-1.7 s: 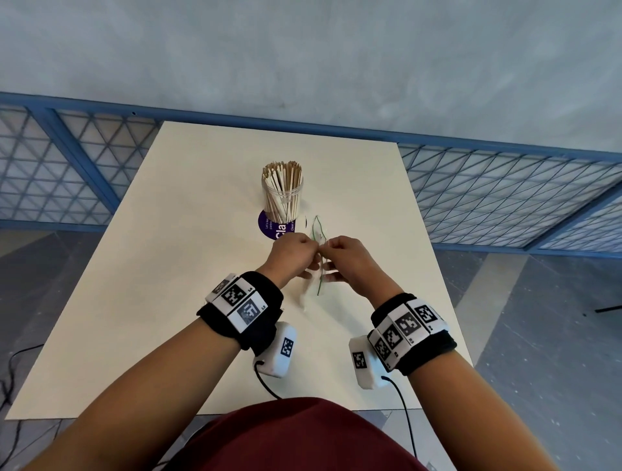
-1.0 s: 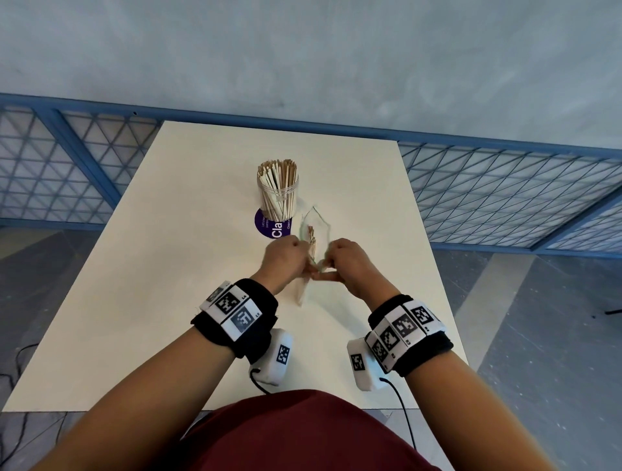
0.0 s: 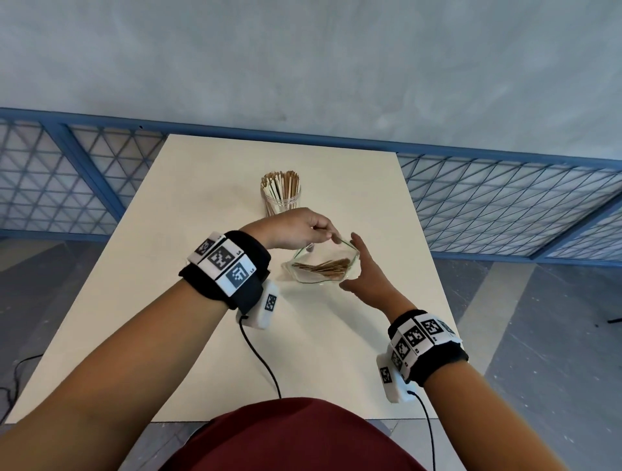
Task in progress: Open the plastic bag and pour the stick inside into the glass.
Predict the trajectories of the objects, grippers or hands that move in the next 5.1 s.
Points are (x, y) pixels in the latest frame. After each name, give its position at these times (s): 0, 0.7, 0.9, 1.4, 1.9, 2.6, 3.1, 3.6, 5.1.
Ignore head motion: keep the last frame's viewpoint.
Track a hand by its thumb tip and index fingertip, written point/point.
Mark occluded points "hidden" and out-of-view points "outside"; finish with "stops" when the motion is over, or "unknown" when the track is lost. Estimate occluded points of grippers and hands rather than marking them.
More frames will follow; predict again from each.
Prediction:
clear plastic zip bag: (324, 264) (328, 267) (329, 269) (327, 278) (324, 280) (324, 274) (321, 276) (308, 270) (319, 211)
large bunch of wooden sticks: (325, 268) (321, 283) (324, 286) (327, 296) (324, 301) (324, 299) (321, 299) (307, 292) (315, 227)
small bunch of wooden sticks: hidden hidden hidden hidden hidden (309, 250) (302, 235) (282, 206) (273, 166)
left hand: (329, 234)/(340, 240) (323, 258)/(331, 248) (322, 256)/(317, 258) (325, 273)/(332, 256) (319, 270)/(314, 254) (321, 254)/(328, 253) (338, 252)/(330, 251) (303, 192)/(305, 225) (287, 163)/(280, 158)
right hand: (342, 288)/(347, 243) (329, 282)/(328, 268) (330, 284)/(334, 266) (334, 284)/(336, 279) (321, 288)/(325, 277) (319, 283)/(326, 278) (318, 287)/(322, 279) (304, 281)/(308, 278) (321, 222)/(320, 220)

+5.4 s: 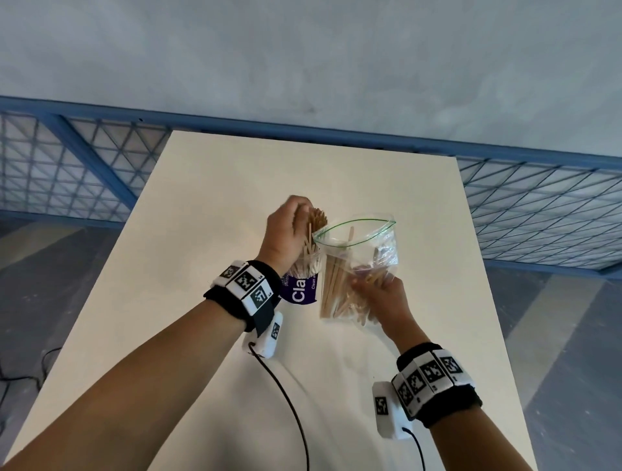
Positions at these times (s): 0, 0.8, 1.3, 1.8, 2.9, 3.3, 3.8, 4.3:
clear plastic zip bag: (357, 267) (331, 319) (322, 354) (318, 358) (320, 357) (320, 340) (319, 338) (324, 323)
large bunch of wooden sticks: (346, 288) (333, 357) (325, 397) (322, 391) (320, 400) (317, 370) (309, 374) (303, 355)
left hand: (303, 204)/(307, 203) (314, 304)/(314, 291) (293, 356)/(299, 346) (284, 359)/(280, 333) (314, 353)/(322, 338) (311, 321)/(322, 309) (312, 314)/(322, 323) (336, 315)/(336, 305)
right hand: (355, 283)/(352, 281) (340, 323)/(356, 337) (325, 359)/(338, 375) (325, 358)/(335, 371) (329, 361)/(334, 356) (332, 347)/(348, 358) (323, 349)/(335, 350) (353, 317)/(344, 317)

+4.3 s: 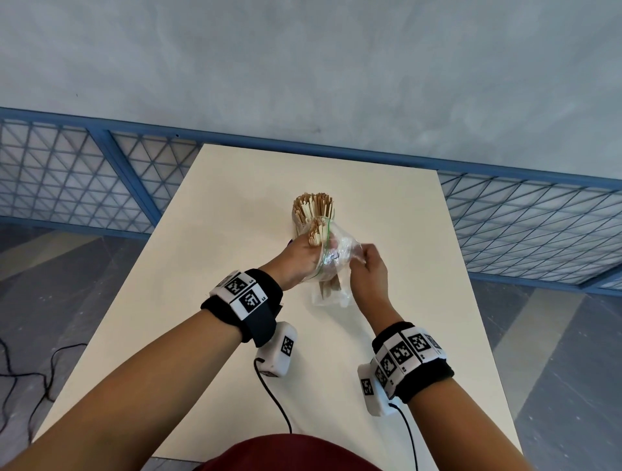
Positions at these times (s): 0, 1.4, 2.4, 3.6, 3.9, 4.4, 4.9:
clear plastic zip bag: (333, 262) (347, 265) (352, 270) (351, 237) (343, 243) (350, 262) (357, 281)
large bunch of wooden sticks: (324, 254) (307, 204) (311, 211) stops
left hand: (343, 246)/(343, 242) (318, 189)/(316, 190) (327, 204)/(319, 189) (336, 246)/(330, 232) (307, 228)/(303, 232) (346, 257)/(350, 223) (325, 253)/(311, 257)
right hand: (355, 258)/(348, 255) (374, 244)/(368, 246) (380, 248)/(374, 251) (373, 276)/(372, 274) (387, 281)/(386, 283) (374, 260)/(377, 257) (419, 245)/(415, 251)

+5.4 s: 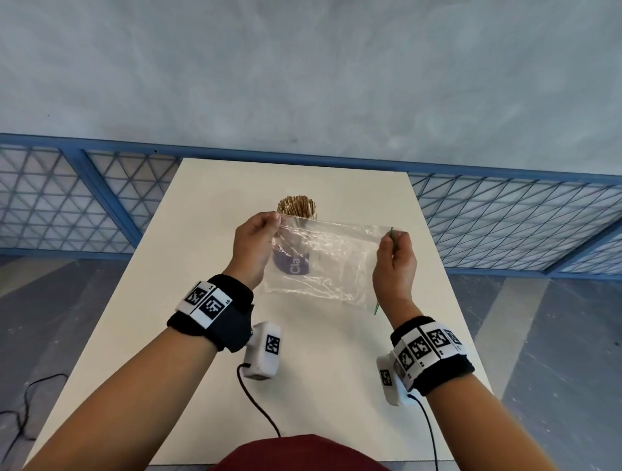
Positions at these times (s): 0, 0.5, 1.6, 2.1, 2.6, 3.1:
clear plastic zip bag: (326, 262) (327, 268) (333, 243) (322, 257) (313, 302) (375, 323)
left hand: (277, 215)/(284, 220) (293, 249)/(290, 258) (298, 239)/(305, 231) (280, 269)/(275, 254) (329, 245)/(322, 241) (327, 285)/(329, 273)
right hand: (390, 239)/(384, 246) (363, 249)/(380, 226) (352, 264)/(392, 248) (337, 275)/(335, 277) (340, 315)/(331, 317) (406, 335)/(402, 339)

